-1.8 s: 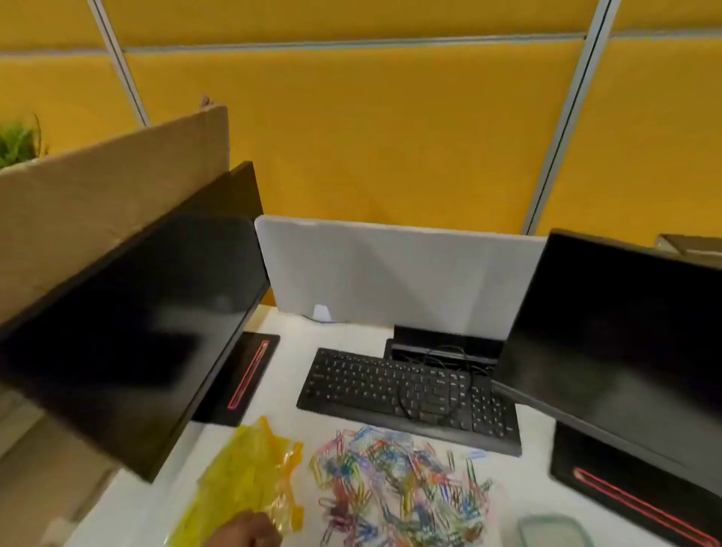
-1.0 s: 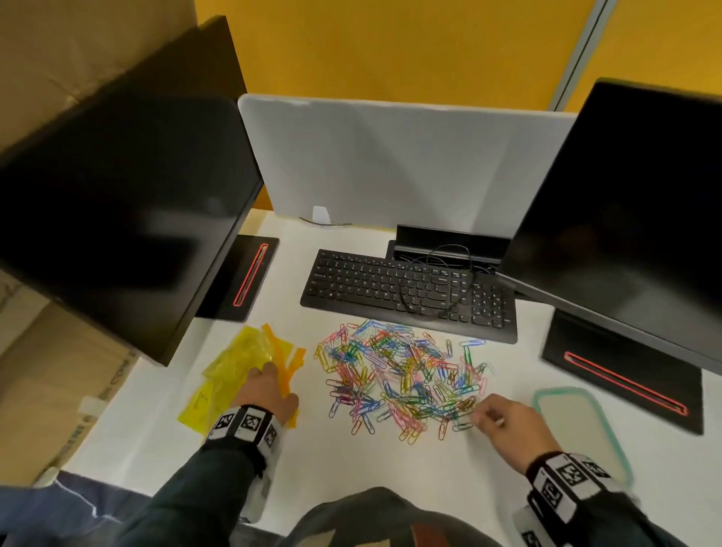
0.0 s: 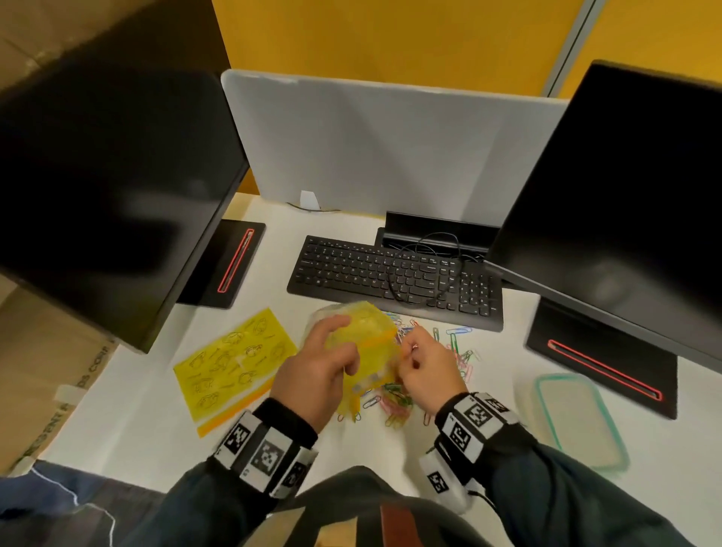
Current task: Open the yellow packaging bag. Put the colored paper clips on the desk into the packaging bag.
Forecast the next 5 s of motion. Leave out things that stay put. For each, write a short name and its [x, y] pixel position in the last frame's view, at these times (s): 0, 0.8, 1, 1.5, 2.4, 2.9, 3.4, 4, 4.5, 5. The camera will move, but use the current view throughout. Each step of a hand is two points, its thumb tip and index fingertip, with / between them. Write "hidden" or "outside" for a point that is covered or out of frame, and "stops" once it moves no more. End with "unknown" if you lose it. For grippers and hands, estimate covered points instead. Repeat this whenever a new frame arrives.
yellow zip bag: [361, 344] [383, 371] [377, 368] [382, 374] [382, 367] [376, 371] [384, 379] [382, 378] [375, 375] [373, 375]
pile of colored paper clips: [393, 395] [393, 395] [410, 360] [415, 359] [414, 359] [403, 353] [371, 330] [397, 346] [392, 345] [390, 344]
left hand: [334, 369]/[350, 371] [403, 394]/[380, 355] [405, 406]/[375, 353] [402, 401]/[374, 355] [376, 389]/[377, 343] [386, 398]/[372, 340] [396, 407]/[382, 341] [394, 408]/[379, 341] [387, 406]/[370, 341] [386, 405]/[369, 339]
right hand: [395, 361]/[403, 359] [441, 400]/[453, 350] [454, 373]/[448, 362] [465, 369]/[463, 366] [418, 417]/[452, 354] [435, 381]/[429, 377] [398, 353]/[391, 349] [428, 388]/[420, 369] [392, 378]/[414, 329] [424, 363]/[414, 358]

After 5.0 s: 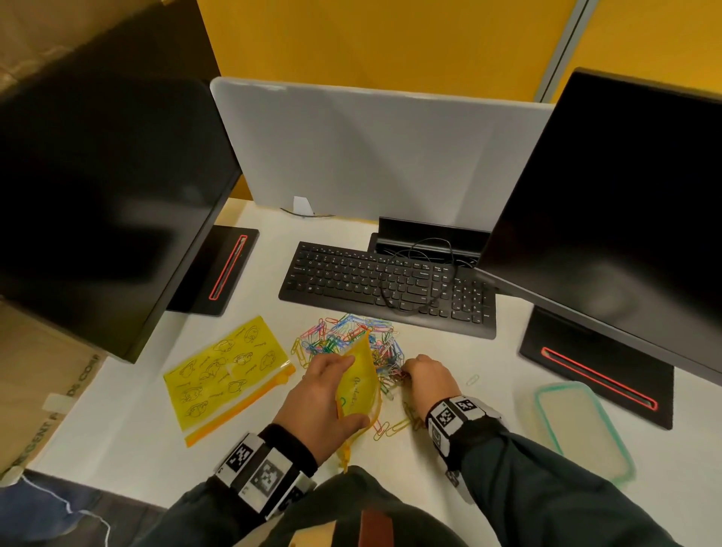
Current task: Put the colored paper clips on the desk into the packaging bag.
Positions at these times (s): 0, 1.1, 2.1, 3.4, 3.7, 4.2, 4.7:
yellow zip bag: [359, 386] [353, 375] [345, 372] [335, 370] [344, 377] [342, 379] [309, 354]
pile of colored paper clips: [380, 352] [389, 373] [382, 366] [372, 360] [336, 332] stops
left hand: [371, 417]/[355, 350] [341, 404]/[350, 353] [337, 403]/[346, 350] [337, 403]/[338, 349] [350, 406]/[349, 353] [335, 398]/[346, 349] [302, 381]/[307, 332]
right hand: [415, 372]/[405, 367] [458, 380]/[446, 359] [419, 424]/[409, 382] [410, 375]/[409, 374] [356, 364]/[356, 360] [359, 367]/[339, 351] [342, 537]/[305, 521]

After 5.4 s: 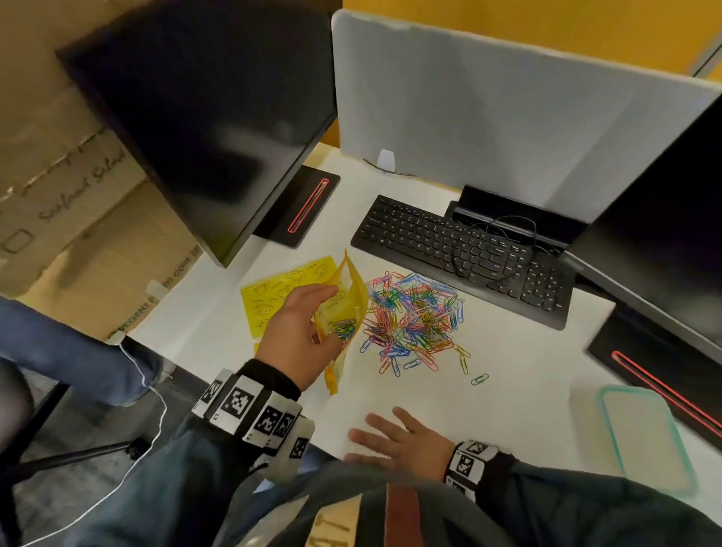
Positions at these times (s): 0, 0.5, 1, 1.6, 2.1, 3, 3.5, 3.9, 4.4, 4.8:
yellow zip bag: [342, 309] [348, 327] [366, 326] [380, 322] [395, 328] [385, 318] [390, 318] [397, 319] [393, 329] [400, 325]
pile of colored paper clips: [408, 318] [414, 314] [429, 315] [421, 314] [425, 303] [424, 300] [430, 295] [454, 261] stops
left hand: [334, 336]/[343, 288] [341, 347]/[350, 300] [356, 347]/[367, 301] [371, 343]/[383, 298] [403, 357]/[399, 308] [383, 347]/[388, 297] [389, 345]/[392, 298] [403, 353]/[397, 297] stops
right hand: [377, 453]/[355, 421] [425, 392]/[399, 366] [466, 502]/[428, 448] [445, 336]/[443, 315] [454, 313]/[456, 307] [432, 327]/[443, 296] [449, 327]/[441, 317] [460, 310]/[454, 306] [406, 311]/[402, 295] [432, 378]/[460, 338]

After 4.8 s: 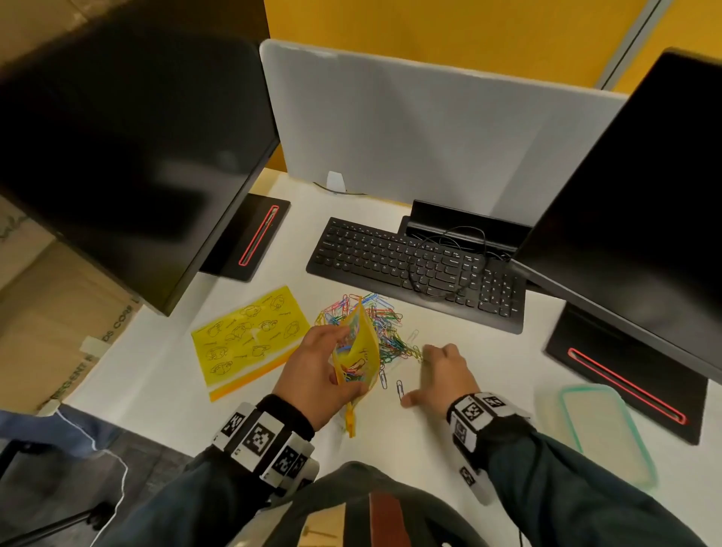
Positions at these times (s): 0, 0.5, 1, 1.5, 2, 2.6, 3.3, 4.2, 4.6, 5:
pile of colored paper clips: [381, 329] [373, 318] [358, 311] [358, 311] [376, 332] [390, 346] [400, 350] [397, 352] [396, 353] [382, 351]
left hand: [365, 386]/[354, 326] [361, 387]/[351, 328] [372, 391]/[365, 330] [359, 387]/[356, 330] [346, 384]/[347, 327] [351, 388]/[358, 332] [358, 387]/[365, 333] [366, 387]/[369, 330] [353, 375]/[358, 320] [347, 378]/[351, 320]
right hand: [399, 402]/[424, 356] [396, 349]/[388, 340] [384, 339]/[384, 325] [436, 355]/[444, 329] [403, 343]/[387, 303] [420, 358]/[406, 323] [434, 348]/[426, 346] [383, 351]/[362, 340] [410, 396]/[439, 351] [412, 355]/[407, 351]

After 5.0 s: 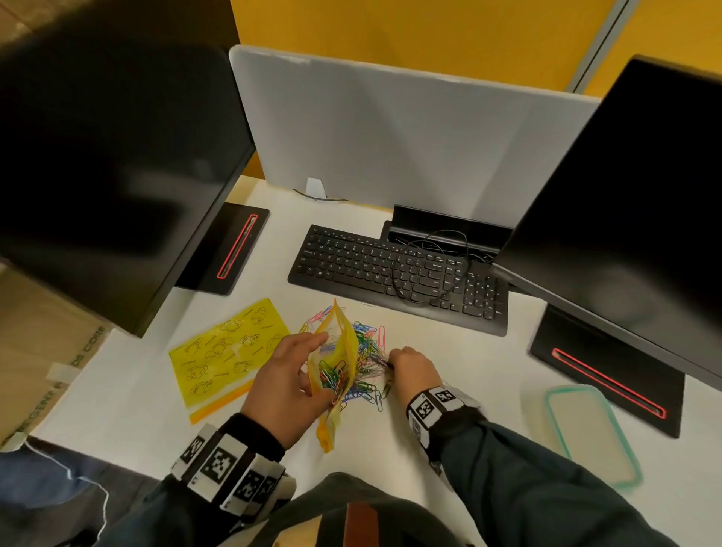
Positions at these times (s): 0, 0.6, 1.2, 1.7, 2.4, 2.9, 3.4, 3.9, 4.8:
yellow zip bag: [333, 363] [349, 382] [322, 374] [289, 361] [321, 375] [331, 380] [341, 380] [341, 387] [340, 373]
pile of colored paper clips: [367, 363] [366, 370] [366, 377] [340, 387] [383, 377] [376, 378] [385, 383] [384, 379] [382, 374]
left hand: [331, 395]/[333, 335] [350, 405]/[356, 358] [319, 402]/[328, 347] [287, 388]/[286, 334] [310, 402]/[322, 350] [323, 405]/[334, 353] [337, 404]/[345, 350] [339, 409]/[345, 353] [334, 396]/[344, 344]
right hand: [398, 363]/[393, 360] [346, 370]/[337, 361] [352, 340]/[356, 304] [311, 348]/[299, 319] [431, 411]/[440, 345] [398, 373]/[389, 335] [422, 374]/[417, 362] [340, 393]/[333, 361] [404, 471]/[400, 420]

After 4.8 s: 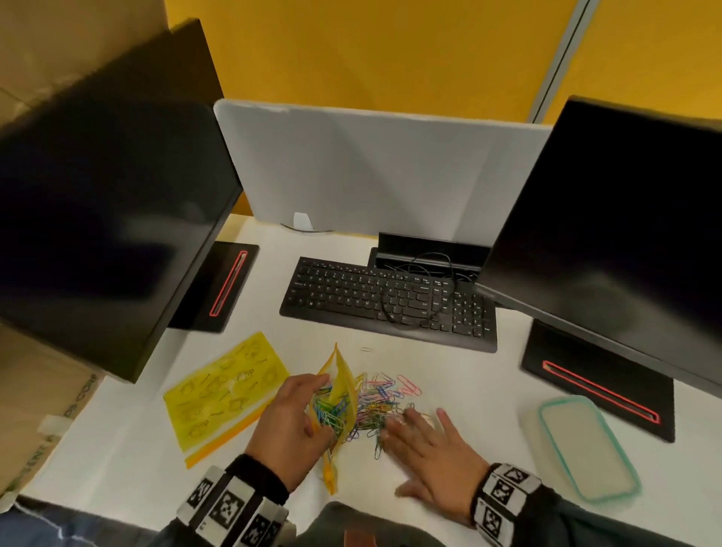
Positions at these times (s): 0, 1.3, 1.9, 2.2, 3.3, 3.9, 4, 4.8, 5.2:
right hand: [407, 503]/[400, 449] [407, 401]/[401, 397] [385, 402]/[375, 380] [398, 394]/[389, 390] [368, 388]/[346, 377] [416, 411]/[405, 385] [413, 435]/[417, 393] [401, 402]/[396, 396] [397, 401]/[395, 398]

